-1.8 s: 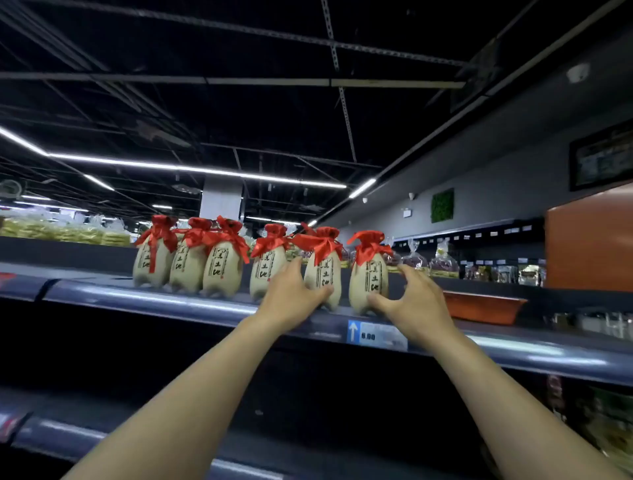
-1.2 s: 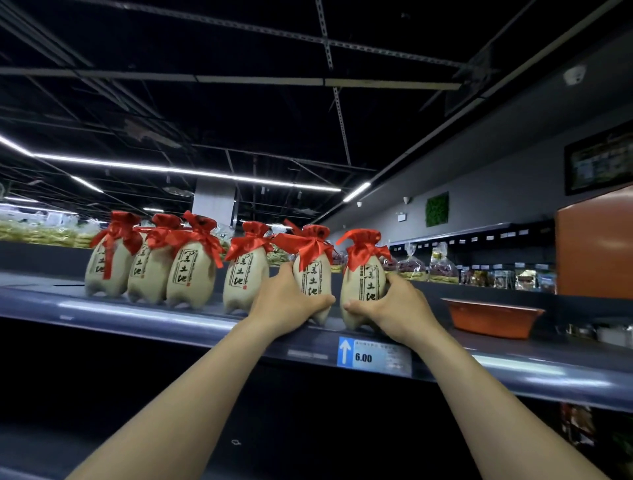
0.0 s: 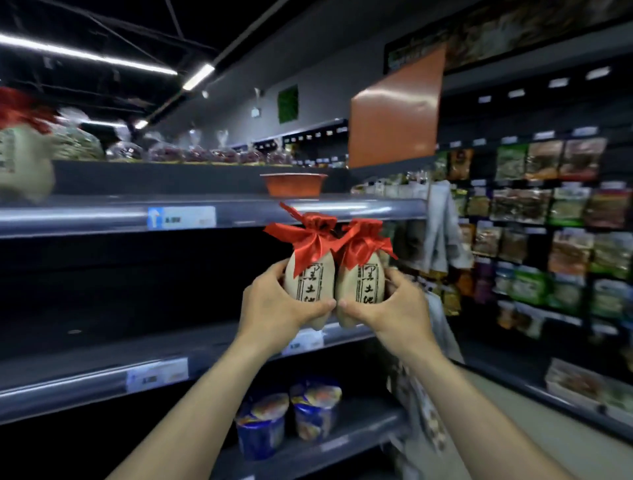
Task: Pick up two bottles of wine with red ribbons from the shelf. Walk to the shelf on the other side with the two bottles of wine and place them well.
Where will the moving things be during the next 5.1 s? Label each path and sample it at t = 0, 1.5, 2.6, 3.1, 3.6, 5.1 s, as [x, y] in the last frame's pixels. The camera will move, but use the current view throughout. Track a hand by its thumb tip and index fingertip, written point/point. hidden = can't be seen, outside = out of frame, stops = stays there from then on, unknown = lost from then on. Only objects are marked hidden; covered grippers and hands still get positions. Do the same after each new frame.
cream wine bottle with red ribbon: [311, 271] outside outside outside outside outside
cream wine bottle with red ribbon: [361, 273] outside outside outside outside outside
left hand: [335, 310]/[311, 270] outside outside outside outside outside
right hand: [340, 306]/[360, 283] outside outside outside outside outside

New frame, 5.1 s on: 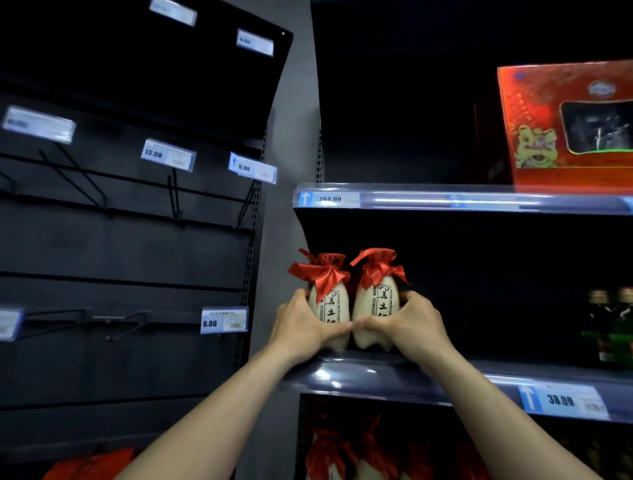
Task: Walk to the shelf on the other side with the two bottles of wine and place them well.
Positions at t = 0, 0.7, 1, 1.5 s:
left hand: [357, 326]/[321, 305] [334, 336]/[319, 314] [337, 336]/[319, 312] [325, 344]/[301, 301]
right hand: [354, 321]/[383, 308] [364, 341]/[375, 324] [363, 341]/[376, 325] [396, 324]/[414, 304]

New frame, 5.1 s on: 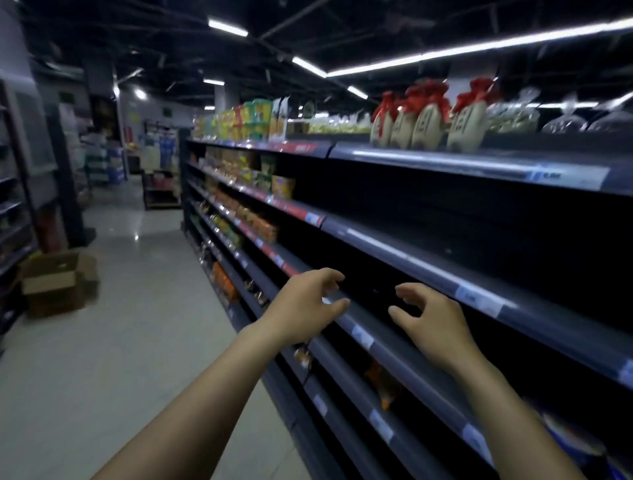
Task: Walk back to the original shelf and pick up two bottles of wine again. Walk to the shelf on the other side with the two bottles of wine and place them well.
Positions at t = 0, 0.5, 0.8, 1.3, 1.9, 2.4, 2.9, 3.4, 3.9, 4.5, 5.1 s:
cream wine bottle with red ribbon: [429, 117] [429, 117] [429, 117] [442, 123] [440, 122] [451, 120] [588, 86] hidden hidden hidden hidden
cream wine bottle with red ribbon: [470, 116] [470, 116] [470, 116] [467, 124] [469, 124] [484, 114] outside hidden hidden hidden hidden
left hand: [346, 301]/[341, 277] [403, 158]/[398, 140] [425, 132]/[415, 120] [445, 131]/[426, 115] [444, 139]/[431, 129] [453, 137]/[446, 121] [598, 107]/[585, 77] unknown
right hand: [389, 310]/[393, 291] [429, 181]/[438, 167] [449, 138]/[461, 122] [455, 142]/[480, 127] [456, 145]/[473, 133] [469, 138]/[486, 122] [623, 124]/outside unknown

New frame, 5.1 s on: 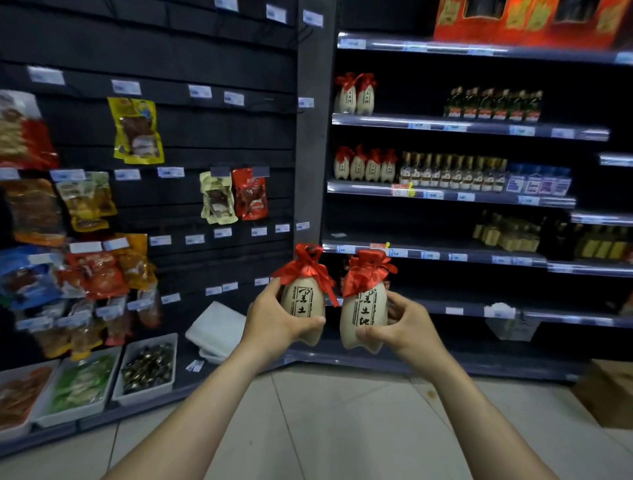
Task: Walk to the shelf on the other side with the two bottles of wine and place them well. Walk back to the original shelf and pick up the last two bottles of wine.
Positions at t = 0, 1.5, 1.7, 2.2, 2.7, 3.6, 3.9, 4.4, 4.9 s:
cream wine bottle with red ribbon: [304, 295] [346, 155] [345, 159] [343, 164] [344, 165] [344, 164] hidden hidden hidden
cream wine bottle with red ribbon: [365, 300] [364, 159] [361, 162] [358, 165] [359, 166] [359, 167] hidden hidden hidden
left hand: [327, 322]/[303, 278] [353, 168]/[344, 156] [353, 171]/[343, 158] [351, 175]/[340, 163] [348, 177]/[340, 167] [336, 200]/[331, 191] [319, 277]/[309, 272] [244, 417]/[215, 428] outside
right hand: [356, 335]/[365, 299] [358, 174]/[364, 162] [355, 176]/[361, 167] [353, 177]/[362, 167] [356, 177]/[364, 171] [356, 203]/[357, 198] [330, 275]/[330, 272] [248, 404]/[235, 396] outside

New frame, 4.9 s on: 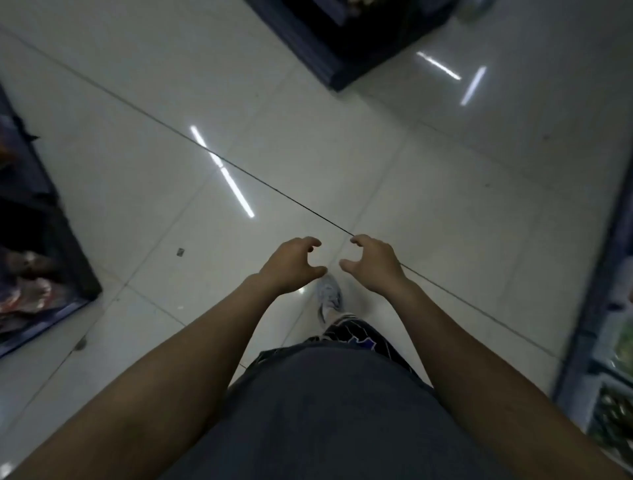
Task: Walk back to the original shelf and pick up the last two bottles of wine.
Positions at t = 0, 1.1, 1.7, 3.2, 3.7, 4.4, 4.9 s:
left hand: [327, 270]/[318, 242] [105, 16]/[99, 20] outside outside outside outside outside
right hand: [338, 262]/[352, 241] outside outside outside outside outside outside

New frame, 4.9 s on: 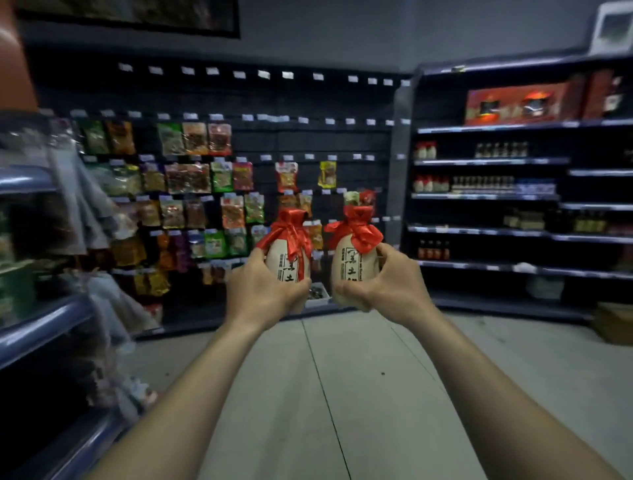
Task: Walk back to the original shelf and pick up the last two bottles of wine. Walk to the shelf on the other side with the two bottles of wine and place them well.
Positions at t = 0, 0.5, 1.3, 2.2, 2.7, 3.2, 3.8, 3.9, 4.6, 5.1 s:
cream wine bottle with red ribbon: [289, 257] [334, 278] [393, 251] [426, 218] [438, 206] [438, 194] [437, 182] stops
cream wine bottle with red ribbon: [355, 257] [367, 284] [414, 251] [441, 221] [451, 206] [449, 196] [447, 182] stops
left hand: [311, 279]/[281, 261] [348, 291]/[330, 277] [401, 257]/[391, 252] [432, 220]/[425, 218] [444, 208]/[437, 207] [443, 196]/[437, 195] [442, 184]/[436, 183] stops
right hand: [336, 288]/[354, 258] [356, 303]/[367, 287] [407, 262]/[413, 253] [435, 225]/[441, 222] [447, 211]/[451, 207] [446, 202]/[449, 196] [443, 187]/[447, 182] stops

